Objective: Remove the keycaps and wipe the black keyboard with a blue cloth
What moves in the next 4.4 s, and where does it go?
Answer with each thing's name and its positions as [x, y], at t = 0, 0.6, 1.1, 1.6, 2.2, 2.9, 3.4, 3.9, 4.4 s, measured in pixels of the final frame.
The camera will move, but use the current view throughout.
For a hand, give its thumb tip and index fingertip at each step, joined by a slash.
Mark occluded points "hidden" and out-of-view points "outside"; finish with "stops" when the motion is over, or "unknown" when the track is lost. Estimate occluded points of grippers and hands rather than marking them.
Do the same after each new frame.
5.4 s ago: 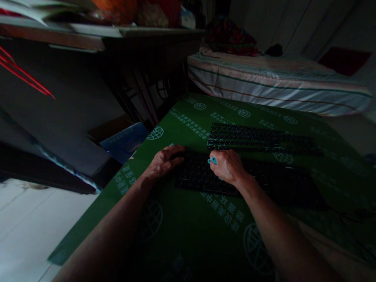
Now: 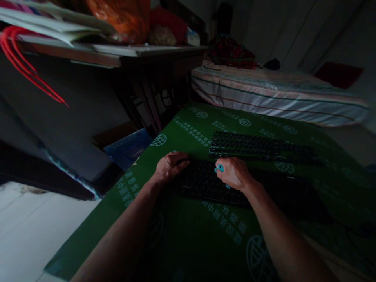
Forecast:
small turquoise keyboard cleaning tool: [221, 168] [222, 170] [219, 171] [219, 171] [217, 172] [217, 172] [217, 170] [227, 163] [217, 171]
right hand: [220, 170]/[218, 171] [219, 169]/[218, 170] [216, 170]/[214, 172] [215, 170]/[214, 172] [216, 171]/[215, 174] [215, 170]/[215, 173] [216, 168]/[215, 171] [223, 163]/[223, 166] [215, 170]/[214, 172]

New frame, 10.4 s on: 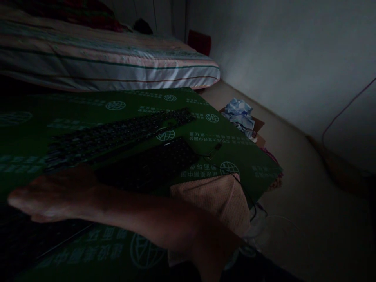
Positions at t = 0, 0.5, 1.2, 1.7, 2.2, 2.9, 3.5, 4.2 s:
small turquoise keyboard cleaning tool: hidden hidden [73, 202] [66, 210] [65, 211] [74, 203] [70, 205] [74, 207]

